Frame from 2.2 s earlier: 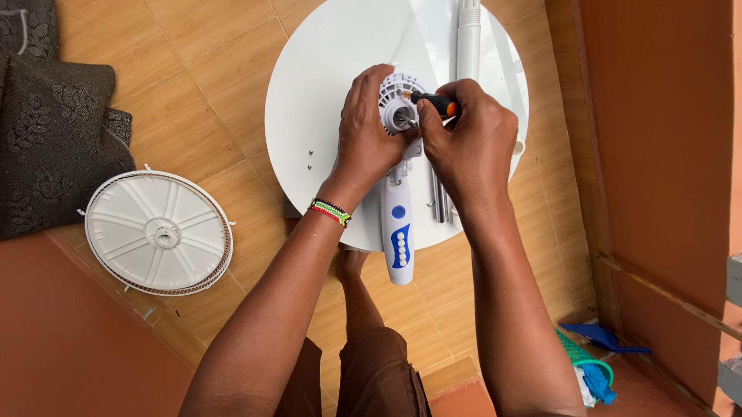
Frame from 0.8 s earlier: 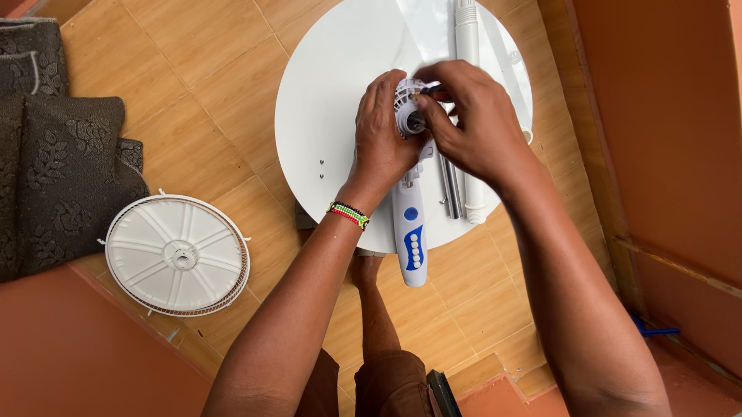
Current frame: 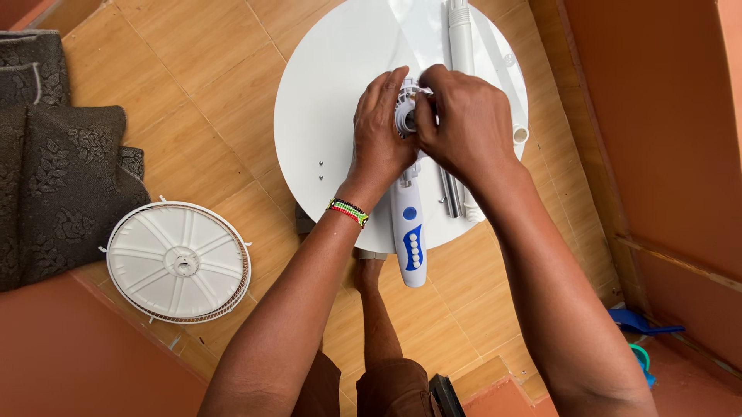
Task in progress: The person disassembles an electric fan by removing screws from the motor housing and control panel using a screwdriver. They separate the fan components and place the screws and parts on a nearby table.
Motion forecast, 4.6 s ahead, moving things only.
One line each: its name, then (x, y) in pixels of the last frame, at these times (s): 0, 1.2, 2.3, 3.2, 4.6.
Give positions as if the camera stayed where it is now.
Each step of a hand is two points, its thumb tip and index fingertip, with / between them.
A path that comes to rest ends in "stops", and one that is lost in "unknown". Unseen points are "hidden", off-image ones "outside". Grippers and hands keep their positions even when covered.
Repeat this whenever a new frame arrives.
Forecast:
black and orange screwdriver: (427, 91) (437, 90) (465, 119) (376, 176) (408, 143)
small silver screw: hidden hidden (409, 110) hidden (300, 171)
left hand: (425, 131)/(402, 68) (424, 132)/(400, 69) (398, 140)/(381, 87) (314, 165)/(312, 158) (406, 147)/(379, 77)
right hand: (419, 94)/(426, 89) (443, 102)/(433, 82) (486, 119)/(474, 108) (390, 171)/(383, 166) (399, 148)/(413, 134)

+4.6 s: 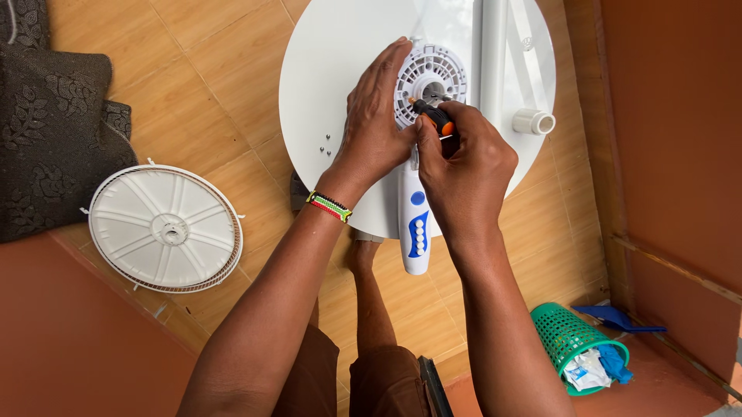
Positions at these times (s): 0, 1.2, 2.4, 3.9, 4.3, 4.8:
white fan motor with control panel: (422, 145) (412, 130) (404, 131) (405, 134) (408, 131) (412, 129)
black and orange screwdriver: (432, 115) hidden (411, 78) (407, 73) (400, 70) (414, 70)
left hand: (425, 122)/(406, 43) (424, 109)/(413, 36) (404, 84)/(403, 70) (400, 84)/(392, 59) (414, 85)/(398, 56) (419, 77)/(392, 57)
right hand: (422, 118)/(438, 105) (433, 105)/(406, 82) (405, 85)/(434, 64) (401, 91)/(416, 50) (424, 85)/(406, 88) (411, 75)/(419, 51)

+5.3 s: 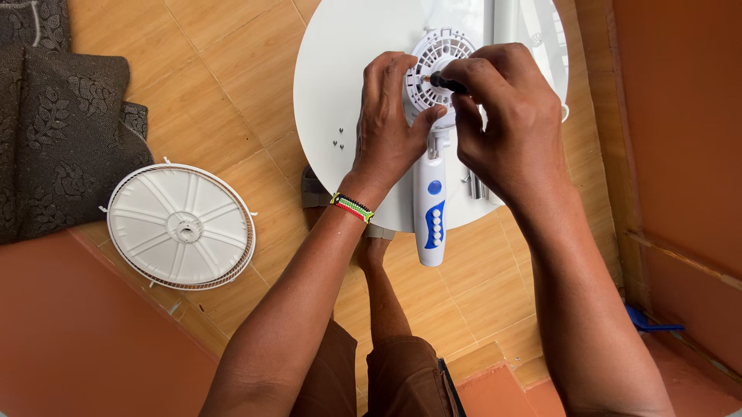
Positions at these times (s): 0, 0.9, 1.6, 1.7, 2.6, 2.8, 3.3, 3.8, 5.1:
white fan motor with control panel: (436, 137) (436, 116) (436, 116) (436, 116) (436, 116) (442, 153) (436, 131) (436, 123) (435, 98)
black and orange screwdriver: (446, 81) (406, 139) (397, 147) (397, 148) (553, 170) (558, 156) (445, 98) (473, 95) (482, 119)
small silver screw: hidden (352, 129) (337, 121) (337, 120) (346, 131) stops
left hand: (452, 110)/(414, 57) (354, 133)/(351, 121) (339, 125)/(339, 117) (341, 125)/(337, 116) (437, 155)/(387, 85) (463, 133)/(393, 52) (447, 105)/(394, 36) (450, 100)/(401, 42) (372, 47)/(399, 46)
right hand: (471, 99)/(452, 79) (430, 149)/(433, 132) (417, 154)/(420, 143) (417, 155)/(420, 144) (538, 197)/(547, 175) (532, 178)/(557, 140) (443, 93)/(438, 70) (447, 83)/(455, 72) (463, 110)/(464, 88)

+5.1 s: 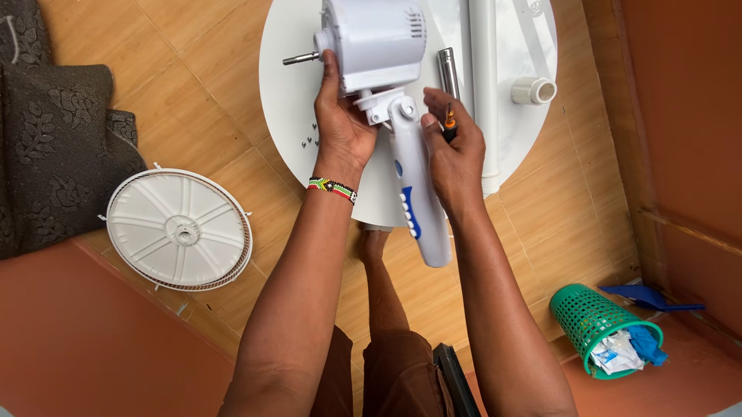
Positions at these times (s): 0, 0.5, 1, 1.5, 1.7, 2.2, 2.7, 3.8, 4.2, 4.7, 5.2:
white fan motor with control panel: (394, 107) (395, 100) (393, 101) (393, 126) (406, 142) (407, 147) (406, 136) (398, 131) (399, 124) stops
black and orange screwdriver: (449, 124) (444, 127) (439, 128) (451, 198) (455, 206) (447, 208) (452, 206) (408, 128) (403, 137) (411, 145) (422, 138)
left hand: (324, 56)/(358, 48) (324, 57)/(355, 45) (383, 138)/(379, 134) (399, 191)/(377, 183) (425, 191)/(410, 191) (421, 197)/(408, 183) (427, 196)/(402, 194) (387, 110)/(391, 118) stops
right hand: (426, 116)/(427, 91) (415, 125)/(417, 103) (415, 123)/(412, 105) (433, 192)/(432, 182) (438, 195)/(434, 186) (429, 203)/(428, 195) (433, 203)/(431, 199) (409, 127)/(413, 121) (423, 126)/(417, 114) (421, 132)/(406, 120) (402, 132)/(414, 121)

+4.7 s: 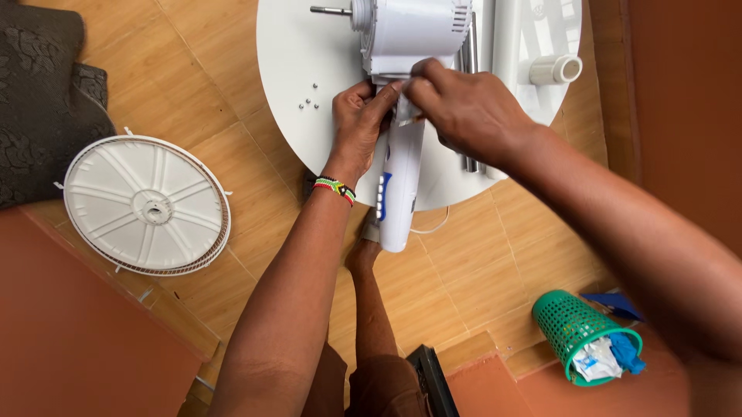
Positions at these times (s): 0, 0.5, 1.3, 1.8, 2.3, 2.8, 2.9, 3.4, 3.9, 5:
black and orange screwdriver: (420, 117) (433, 110) (432, 103) (453, 113) (421, 111) (460, 116) (449, 122) (428, 124) stops
left hand: (399, 82)/(399, 91) (399, 85)/(396, 89) (393, 87)/(393, 85) (396, 82)/(395, 84) (399, 85)/(395, 90) (397, 85)/(394, 85) (396, 89)/(396, 88) (396, 89)/(395, 89) (385, 79)/(392, 81) (383, 83)/(391, 85)
right hand: (431, 105)/(417, 89) (411, 104)/(425, 92) (409, 98)/(424, 93) (432, 110)/(432, 100) (418, 111)/(410, 93) (442, 118)/(460, 105) (437, 131)/(458, 124) (441, 119)/(453, 118) (416, 97)/(409, 85) (423, 106)/(442, 99)

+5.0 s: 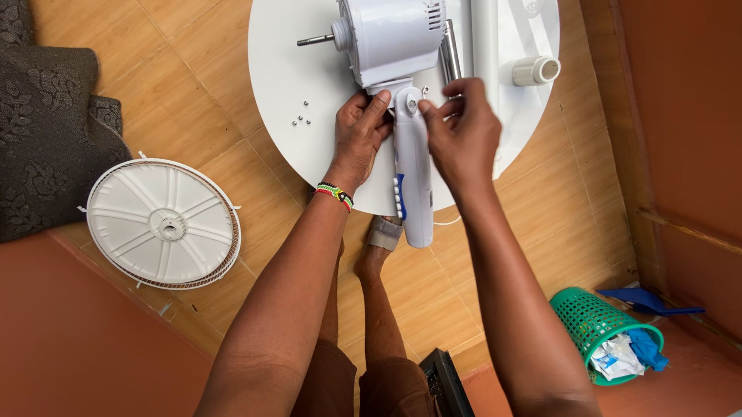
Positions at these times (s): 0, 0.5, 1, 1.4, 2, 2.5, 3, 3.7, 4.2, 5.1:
left hand: (384, 94)/(392, 93) (389, 92)/(394, 95) (394, 97)/(397, 92) (395, 93)/(395, 87) (395, 94)/(395, 91) (397, 98)/(396, 96) (395, 95)/(392, 92) (394, 95)/(392, 92) (382, 83)/(392, 79) (377, 79)/(392, 74)
right hand: (424, 111)/(444, 103) (408, 128)/(406, 118) (409, 93)/(423, 103) (436, 87)/(456, 60) (433, 117)/(412, 97) (413, 99)/(422, 107) (453, 85)/(454, 85) (425, 107)/(443, 102) (425, 116)/(413, 102) (413, 105)/(409, 96)

